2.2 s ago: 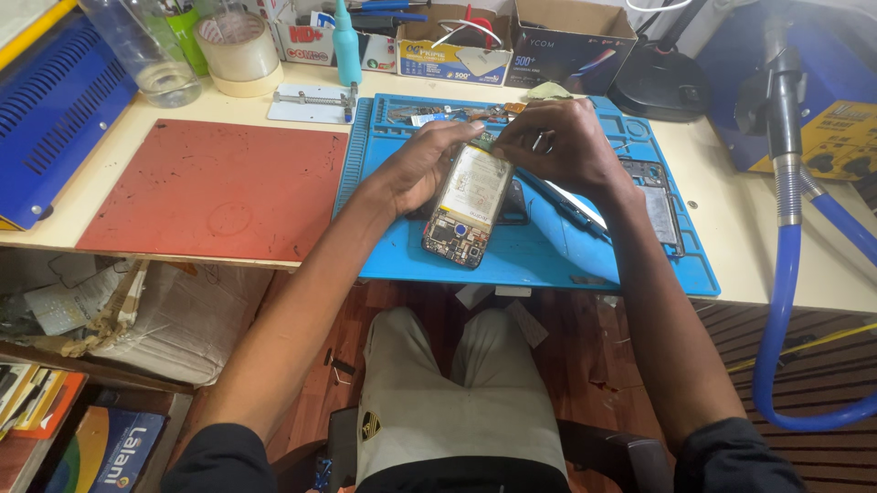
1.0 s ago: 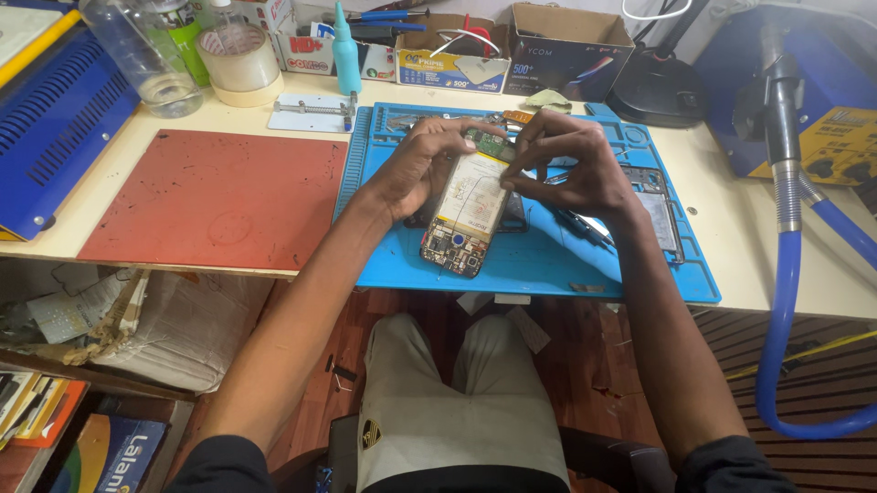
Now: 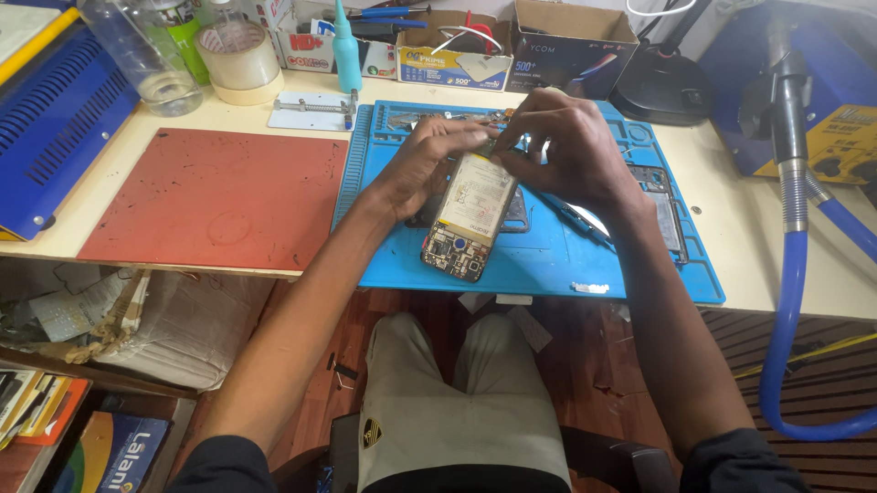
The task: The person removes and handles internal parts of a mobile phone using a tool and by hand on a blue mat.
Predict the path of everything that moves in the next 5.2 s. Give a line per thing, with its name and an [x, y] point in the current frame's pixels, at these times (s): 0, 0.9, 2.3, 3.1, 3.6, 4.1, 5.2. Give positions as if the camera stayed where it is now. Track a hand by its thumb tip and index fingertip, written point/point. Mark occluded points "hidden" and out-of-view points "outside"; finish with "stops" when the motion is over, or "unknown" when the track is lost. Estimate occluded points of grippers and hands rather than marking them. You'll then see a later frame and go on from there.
left hand: [482, 137]/[504, 139] [487, 157]/[504, 148] [479, 160]/[503, 147] stops

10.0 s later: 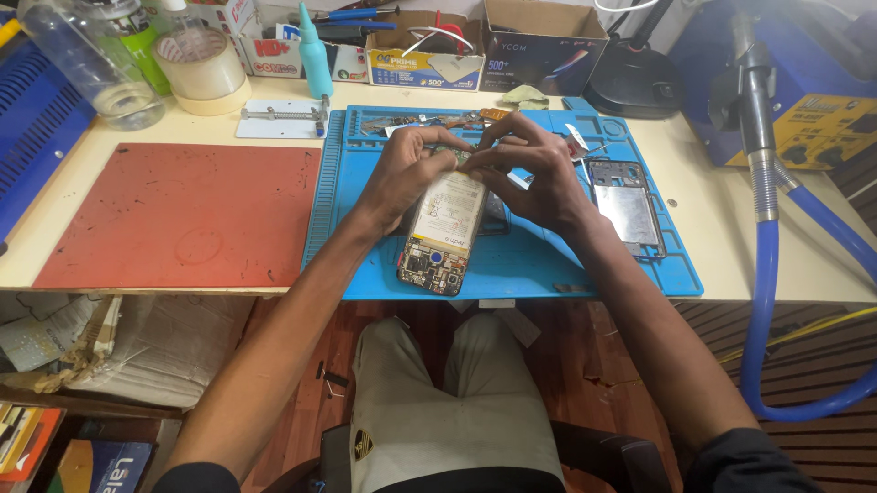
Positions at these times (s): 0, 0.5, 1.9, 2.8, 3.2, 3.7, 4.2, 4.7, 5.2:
right hand: [476, 179]/[466, 167] [477, 177]/[468, 165] [478, 171]/[478, 150] [467, 168]/[472, 148] stops

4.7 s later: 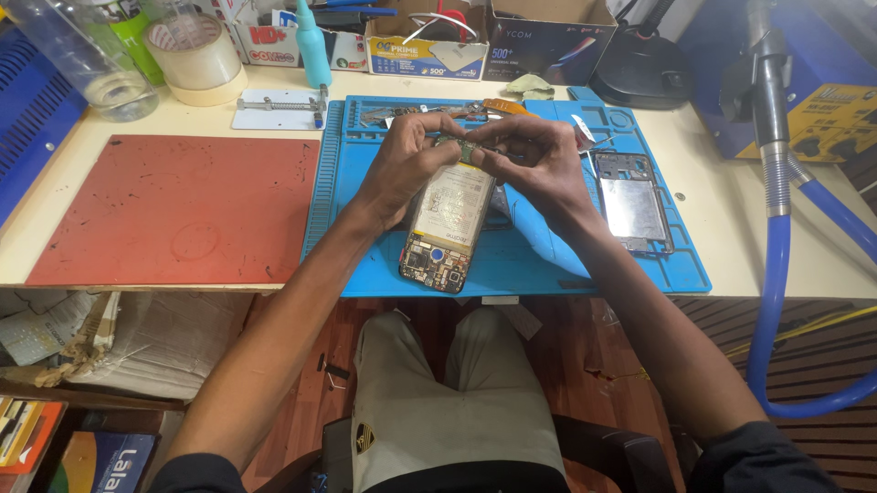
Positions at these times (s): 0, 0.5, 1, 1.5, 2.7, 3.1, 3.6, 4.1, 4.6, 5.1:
left hand: [459, 153]/[471, 138] [458, 152]/[467, 139] [459, 155]/[471, 141] [457, 153]/[471, 138] [476, 156]/[473, 143] [473, 156]/[472, 144] [463, 157]/[481, 142] [459, 151]/[475, 140] [460, 156]/[475, 145] [450, 137]/[478, 125]

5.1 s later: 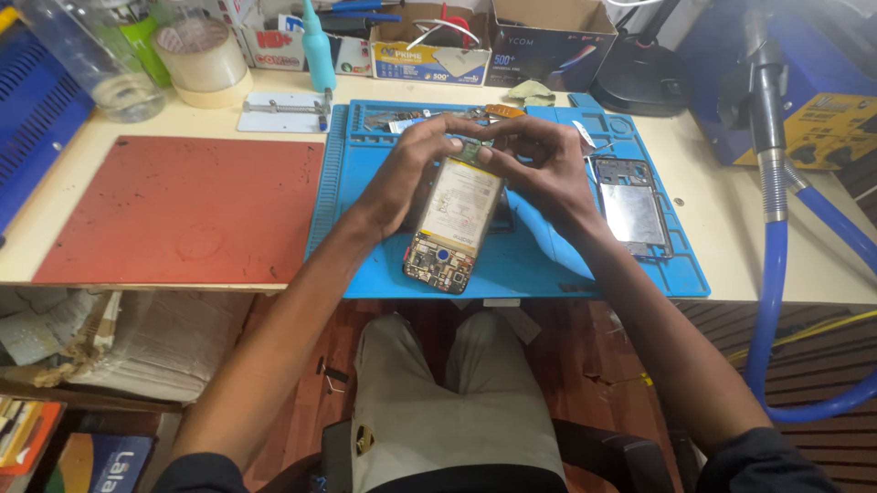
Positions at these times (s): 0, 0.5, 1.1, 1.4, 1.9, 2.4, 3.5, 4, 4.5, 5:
opened smartphone with exposed battery and circuit board: [456, 215] [471, 214] stops
left hand: [456, 144]/[483, 132] [473, 160]/[471, 141] [465, 147]/[469, 146] [465, 151]/[469, 146] [466, 152]/[471, 148] [473, 148]/[469, 143] [469, 147]/[468, 144] [482, 158]/[474, 150] [478, 152]/[469, 149] [477, 173]/[471, 162]
right hand: [485, 158]/[482, 139] [503, 159]/[497, 145] [504, 159]/[498, 147] [504, 160]/[494, 147] [502, 168]/[489, 151] [503, 168]/[485, 149] [505, 167]/[495, 149] [503, 169]/[506, 159] [497, 165]/[499, 152] [505, 169]/[510, 157]

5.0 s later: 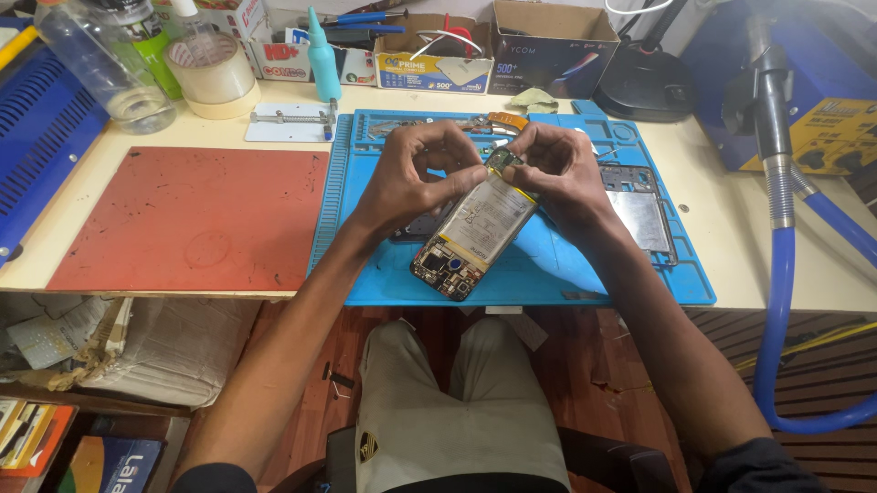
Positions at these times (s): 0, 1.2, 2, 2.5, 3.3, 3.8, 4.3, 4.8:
left hand: [480, 180]/[474, 168] [490, 184]/[491, 168] [483, 177]/[481, 156] [470, 164]/[480, 155] [476, 174]/[481, 155] [472, 160]/[476, 154] [471, 164]/[474, 136] [467, 157]/[485, 139]

